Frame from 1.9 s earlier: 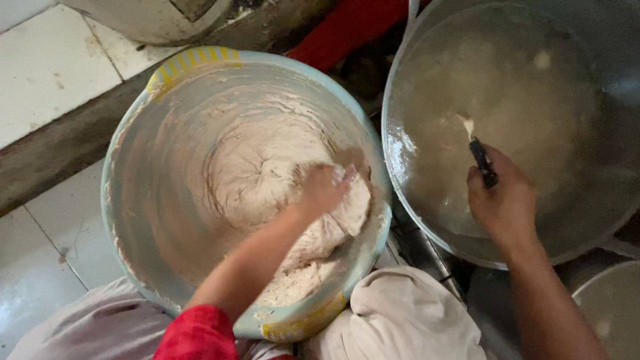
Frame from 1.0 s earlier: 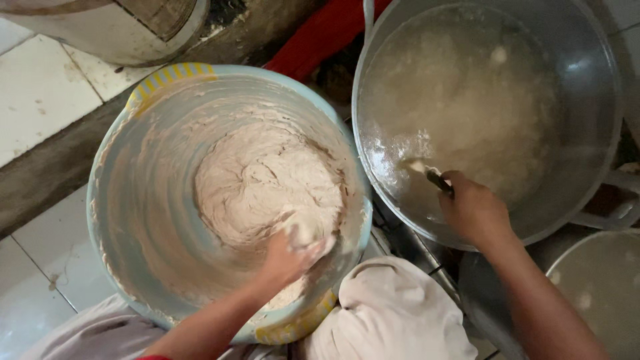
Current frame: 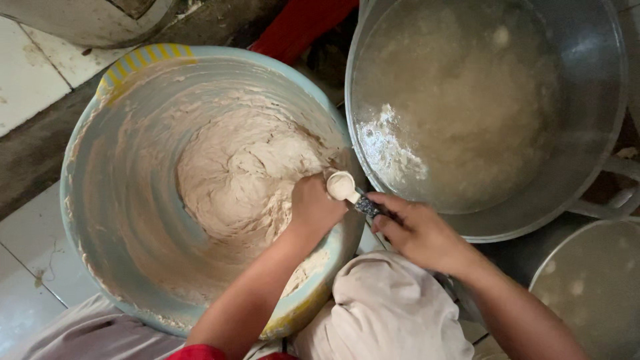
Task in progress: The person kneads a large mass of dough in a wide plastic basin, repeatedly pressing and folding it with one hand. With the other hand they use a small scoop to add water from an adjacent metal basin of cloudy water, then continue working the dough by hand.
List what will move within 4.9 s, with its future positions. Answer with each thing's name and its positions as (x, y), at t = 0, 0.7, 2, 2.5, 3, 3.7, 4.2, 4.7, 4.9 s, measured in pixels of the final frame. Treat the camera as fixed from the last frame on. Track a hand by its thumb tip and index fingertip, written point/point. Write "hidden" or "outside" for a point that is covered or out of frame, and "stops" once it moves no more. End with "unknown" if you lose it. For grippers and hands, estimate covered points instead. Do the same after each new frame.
small white scoop with black handle: (360, 201) (370, 197) (377, 185) (409, 186) (373, 203) (455, 172) (459, 182) (456, 184) (443, 178)
large mass of pale dough: (252, 180) (250, 179) (248, 177) (248, 180) (246, 178) (260, 196) (259, 189) (263, 183) (263, 179)
left hand: (345, 191)/(337, 184) (349, 191)/(336, 182) (351, 182)/(339, 184) (338, 180)/(326, 179) (356, 196)/(349, 193) (292, 121)/(273, 122) (223, 145)/(220, 137) (260, 268)/(247, 259) (306, 251)/(301, 226)
right hand: (380, 219)/(370, 195) (387, 211)/(383, 187) (398, 202)/(394, 183) (420, 209)/(418, 186) (387, 223)/(382, 196) (464, 193)/(469, 168) (467, 205)/(472, 181) (472, 204)/(470, 183) (459, 203)/(457, 178)

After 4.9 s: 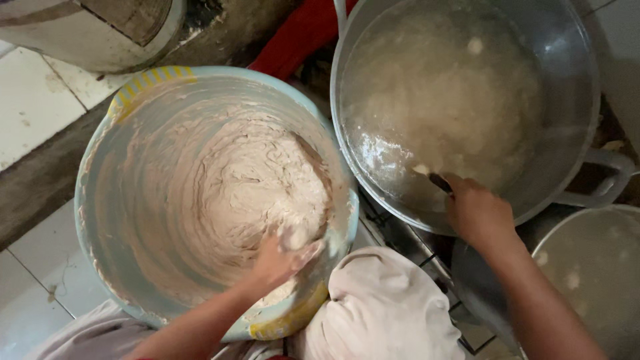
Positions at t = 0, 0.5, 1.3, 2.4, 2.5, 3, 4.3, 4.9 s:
small white scoop with black handle: (433, 177) (367, 204) (311, 206) (429, 168) (401, 191) (364, 213) (350, 213) hidden
left hand: (307, 255)/(302, 232) (338, 197)/(327, 197) (274, 202)/(260, 195) (342, 191)/(332, 198) (347, 192)/(332, 197) (341, 208)/(332, 194) (324, 192)/(323, 187) (278, 220)/(281, 209)
right hand: (450, 200)/(447, 177) (388, 218)/(383, 198) (352, 236)/(323, 202) (440, 193)/(438, 172) (418, 210)/(413, 192) (383, 232)/(375, 209) (365, 232)/(354, 208) outside

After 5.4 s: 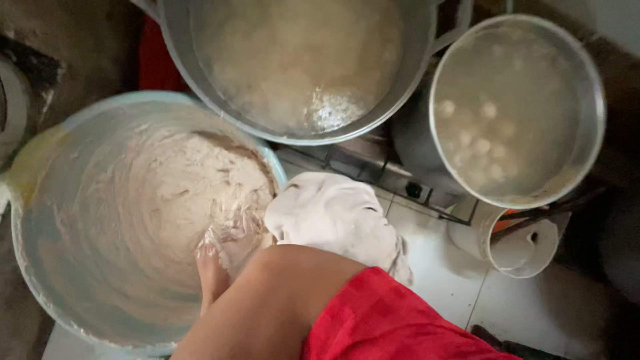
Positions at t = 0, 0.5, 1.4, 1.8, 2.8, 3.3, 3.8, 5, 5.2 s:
small white scoop with black handle: hidden hidden (358, 62) (363, 87) (294, 157) (330, 98) (290, 160) (282, 144) (274, 158)
large mass of pale dough: (205, 198) (204, 206) (222, 196) (229, 202) (199, 188) (196, 185) (197, 191) (188, 186) (187, 187)
left hand: (229, 241)/(221, 223) (210, 266)/(212, 239) (184, 158)/(183, 152) (236, 276)/(233, 275) (285, 169)/(273, 164) (268, 155)/(267, 168) (286, 163)/(273, 165) (276, 161)/(264, 165) (272, 167)/(261, 164)

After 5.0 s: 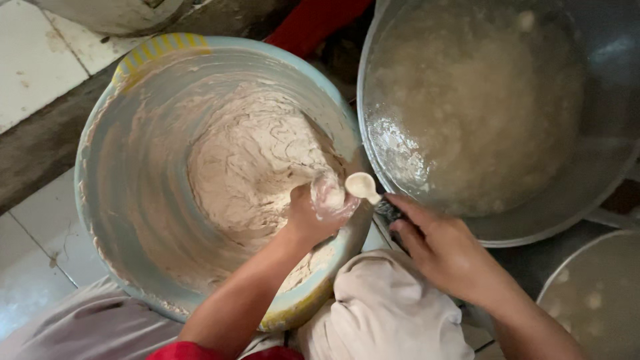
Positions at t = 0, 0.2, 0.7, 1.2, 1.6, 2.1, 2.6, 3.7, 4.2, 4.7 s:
small white scoop with black handle: (381, 203) (365, 211) (411, 153) (459, 115) (387, 198) (410, 171) (376, 199) (385, 179) (407, 157) (376, 187)
large mass of pale dough: (260, 165) (260, 166) (264, 177) (266, 166) (260, 166) stops
left hand: (353, 200)/(339, 194) (346, 202)/(339, 192) (210, 194)/(209, 196) (329, 204)/(327, 205) (361, 188)/(342, 184) (349, 180)/(327, 172) (360, 194)/(350, 185) (358, 173)/(344, 172) (348, 172)/(328, 170) (358, 181)/(350, 177)
right hand: (398, 230)/(393, 200) (384, 234)/(375, 204) (423, 171)/(414, 158) (462, 140)/(474, 125) (409, 221)/(401, 200) (421, 195)/(419, 165) (391, 223)/(389, 192) (403, 204)/(397, 184) (415, 181)/(414, 152) (391, 211)/(390, 181)

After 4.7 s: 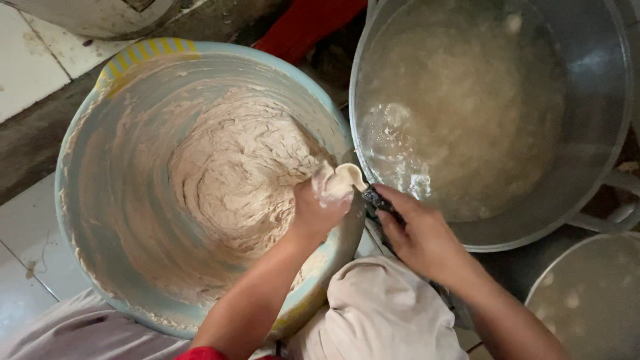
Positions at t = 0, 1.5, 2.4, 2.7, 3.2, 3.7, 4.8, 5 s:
small white scoop with black handle: (367, 192) (363, 195) (364, 193) (393, 162) (374, 185) (399, 156) (407, 155) (418, 134)
large mass of pale dough: (247, 175) (244, 177) (245, 176) (248, 178) (245, 179) (250, 178) (259, 189) (252, 183)
left hand: (349, 186)/(341, 182) (354, 181)/(350, 174) (352, 182)/(350, 180) (341, 173)/(328, 166) (354, 180)/(345, 181) (346, 180)/(328, 176) (271, 140)/(248, 154) (316, 171)/(296, 178)
right hand: (382, 216)/(381, 186) (376, 212)/(374, 189) (375, 213)/(371, 184) (401, 184)/(398, 153) (387, 209)/(385, 182) (405, 181)/(404, 152) (411, 181)/(404, 156) (419, 157)/(426, 134)

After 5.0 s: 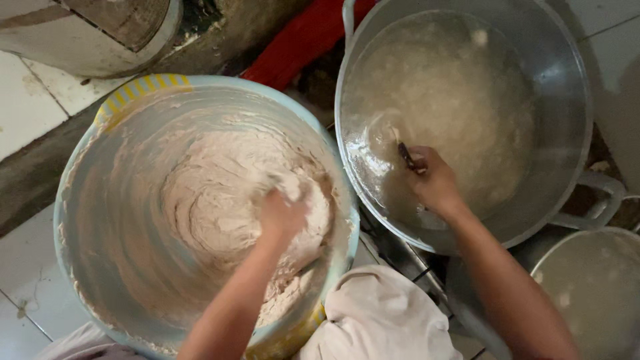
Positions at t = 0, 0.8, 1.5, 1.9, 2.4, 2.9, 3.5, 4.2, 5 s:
small white scoop with black handle: (402, 148) (360, 213) (365, 212) (392, 204) (460, 186) (458, 186) (432, 186) (376, 228) (365, 239)
left hand: (308, 189)/(289, 197) (349, 206)/(335, 195) (353, 211)/(348, 206) (296, 175)/(261, 176) (326, 212)/(327, 181) (204, 173)/(189, 181) (328, 225)/(316, 226) (344, 219)/(333, 215) (353, 229)/(346, 223)
right hand: (405, 169)/(410, 147) (380, 228)/(369, 210) (380, 234)/(376, 206) (403, 226)/(398, 198) (461, 207)/(467, 187) (468, 204)/(472, 195) (443, 210)/(442, 186) (392, 249)/(382, 223) (382, 258)/(373, 235)

